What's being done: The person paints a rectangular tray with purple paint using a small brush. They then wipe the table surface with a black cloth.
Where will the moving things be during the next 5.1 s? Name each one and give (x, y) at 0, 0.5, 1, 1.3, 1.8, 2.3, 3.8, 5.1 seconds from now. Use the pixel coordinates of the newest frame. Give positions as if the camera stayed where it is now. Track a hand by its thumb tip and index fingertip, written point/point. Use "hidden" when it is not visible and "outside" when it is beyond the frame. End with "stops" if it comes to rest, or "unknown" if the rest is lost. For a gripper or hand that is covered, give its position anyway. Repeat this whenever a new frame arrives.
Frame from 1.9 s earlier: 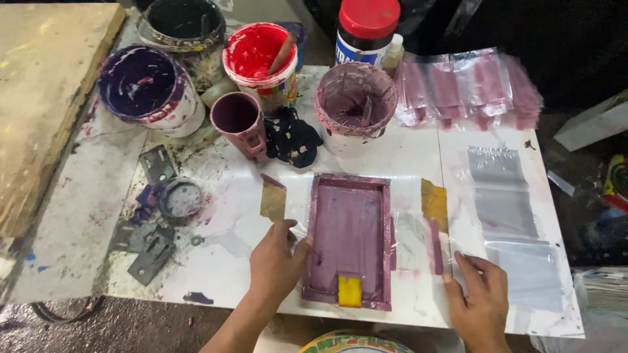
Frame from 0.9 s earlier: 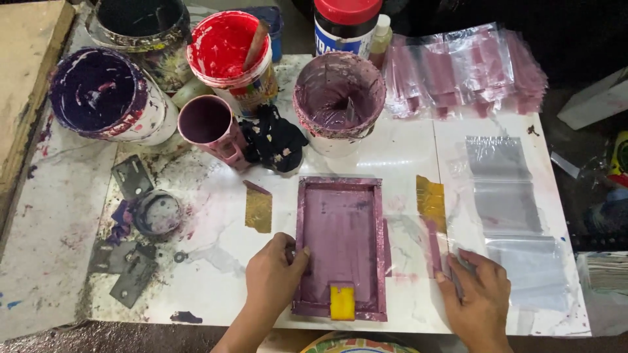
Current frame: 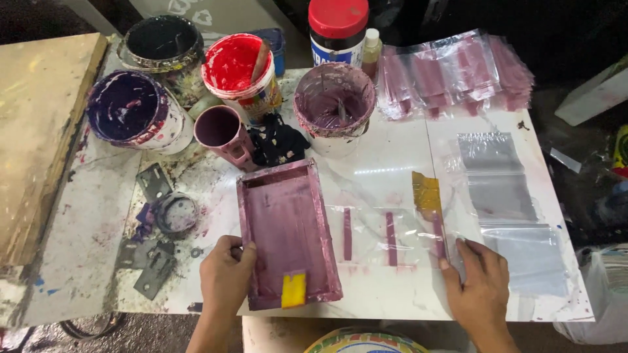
purple rectangular screen frame (tray): (289, 235) (302, 245) (312, 245) (298, 239) (251, 252) (242, 259) (245, 254) (307, 243)
small yellow squeegee: (293, 289) (306, 296) (314, 296) (301, 292) (259, 311) (250, 321) (256, 310) (310, 294)
left hand: (251, 246)/(247, 249) (266, 249)/(261, 252) (276, 246)/(273, 251) (261, 245)/(259, 246) (210, 270)/(206, 272) (201, 282)/(196, 285) (206, 272)/(201, 275) (270, 248)/(268, 249)
right hand: (447, 263)/(461, 242) (446, 263)/(455, 246) (450, 260)/(462, 244) (455, 260)/(466, 243) (324, 296)/(321, 266) (299, 295)/(294, 262) (306, 270)/(306, 233) (368, 314)/(364, 282)

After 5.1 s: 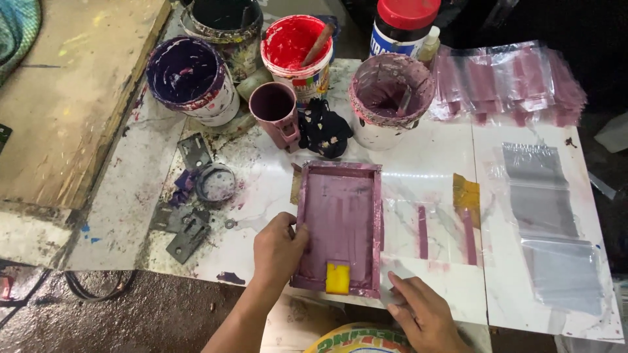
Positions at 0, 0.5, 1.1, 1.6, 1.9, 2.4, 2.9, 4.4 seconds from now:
purple rectangular screen frame (tray): (339, 228) (335, 226) (338, 224) (332, 224) (329, 224) (322, 225) (331, 230) (333, 225)
small yellow squeegee: (338, 278) (336, 274) (338, 273) (332, 272) (327, 275) (322, 276) (332, 274) (332, 274)
left hand: (302, 228)/(298, 230) (300, 227)/(294, 232) (301, 226)/(296, 230) (297, 223)/(293, 228) (294, 223)/(290, 227) (286, 227)/(284, 231) (296, 228)/(292, 231) (300, 224)/(296, 228)
right hand: (393, 305)/(391, 274) (389, 306)/(386, 275) (381, 309)/(381, 278) (379, 311)/(377, 279) (385, 301)/(381, 273) (376, 295)/(373, 271) (414, 284)/(419, 260) (482, 265)/(488, 247)

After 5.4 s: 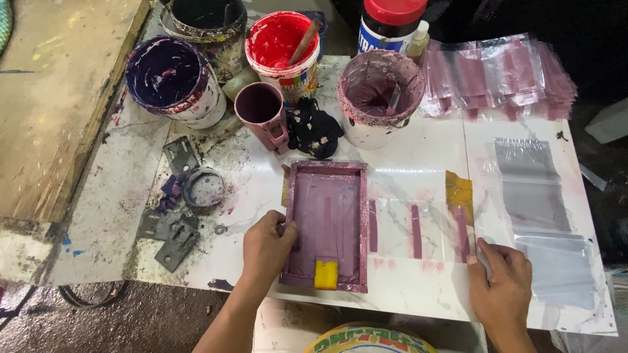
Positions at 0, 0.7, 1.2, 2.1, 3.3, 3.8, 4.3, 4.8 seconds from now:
left hand: (291, 226)/(285, 231) (292, 226)/(286, 231) (291, 226)/(285, 233) (292, 226)/(286, 230) (293, 231)/(287, 208) (329, 245)/(327, 207) (345, 274)/(328, 230) (348, 284)/(310, 228)

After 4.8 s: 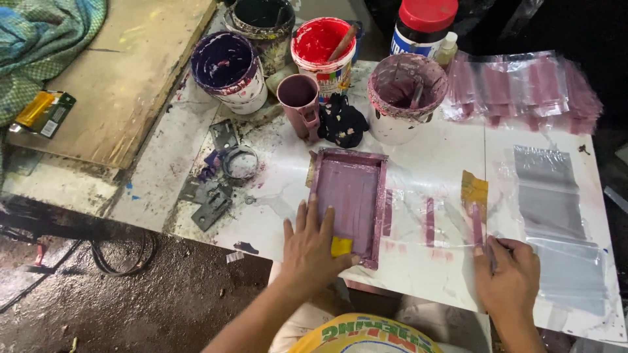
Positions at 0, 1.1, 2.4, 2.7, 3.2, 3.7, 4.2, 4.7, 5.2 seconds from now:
small yellow squeegee: (341, 248) (341, 248) (341, 248) (341, 248) (341, 248) (340, 241) (347, 225) (337, 226) (350, 246)
left hand: (360, 258)/(331, 205) (323, 263)/(316, 190) (323, 261)/(316, 190) (324, 262)/(316, 190) (323, 254)/(313, 190) (326, 241)/(316, 202) (327, 255)/(314, 204) stops
right hand: (482, 251)/(491, 239) (486, 252)/(493, 240) (478, 252)/(493, 238) (482, 254)/(495, 238) (420, 278)/(425, 252) (348, 250)/(342, 237) (349, 233)/(358, 230) (336, 226)/(343, 227) (346, 245)/(354, 245)

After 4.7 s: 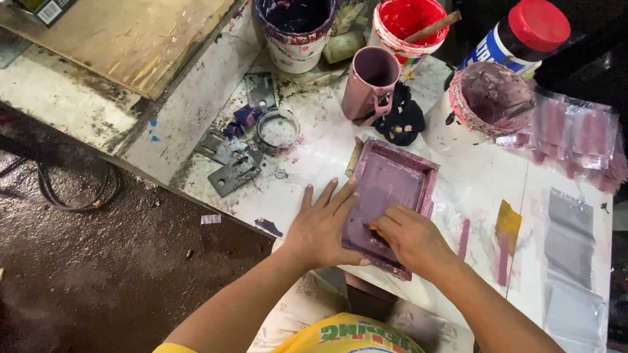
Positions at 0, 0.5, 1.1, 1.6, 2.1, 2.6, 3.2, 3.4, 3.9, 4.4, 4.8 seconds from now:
small yellow squeegee: (376, 228) (387, 253) (407, 168) (400, 173) (407, 171) (408, 177) (371, 211) (372, 213) (389, 256) (385, 204) (412, 172)
right hand: (376, 228)/(380, 230) (386, 252)/(388, 251) (407, 171)/(411, 169) (400, 175)/(404, 173) (407, 172)/(410, 170) (411, 181)/(411, 177) (374, 213)/(374, 211) (375, 215)/(376, 214) (393, 259)/(396, 259) (385, 206)/(389, 204) (410, 178)/(414, 174)

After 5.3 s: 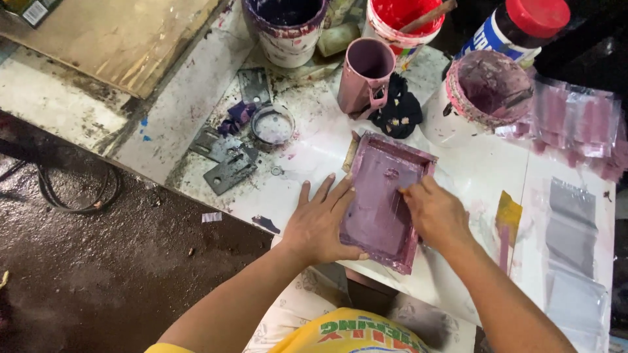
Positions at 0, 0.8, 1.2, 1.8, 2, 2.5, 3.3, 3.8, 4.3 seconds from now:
small yellow squeegee: (403, 190) (409, 176) (387, 191) (398, 161) (393, 166) (378, 216) (398, 172) (371, 208) (395, 169)
right hand: (405, 198)/(409, 196) (409, 178)/(413, 174) (388, 194)/(392, 192) (399, 167)/(403, 165) (391, 173)/(397, 171) (382, 226)/(382, 225) (399, 177)/(402, 174) (375, 212)/(376, 213) (396, 172)/(399, 170)

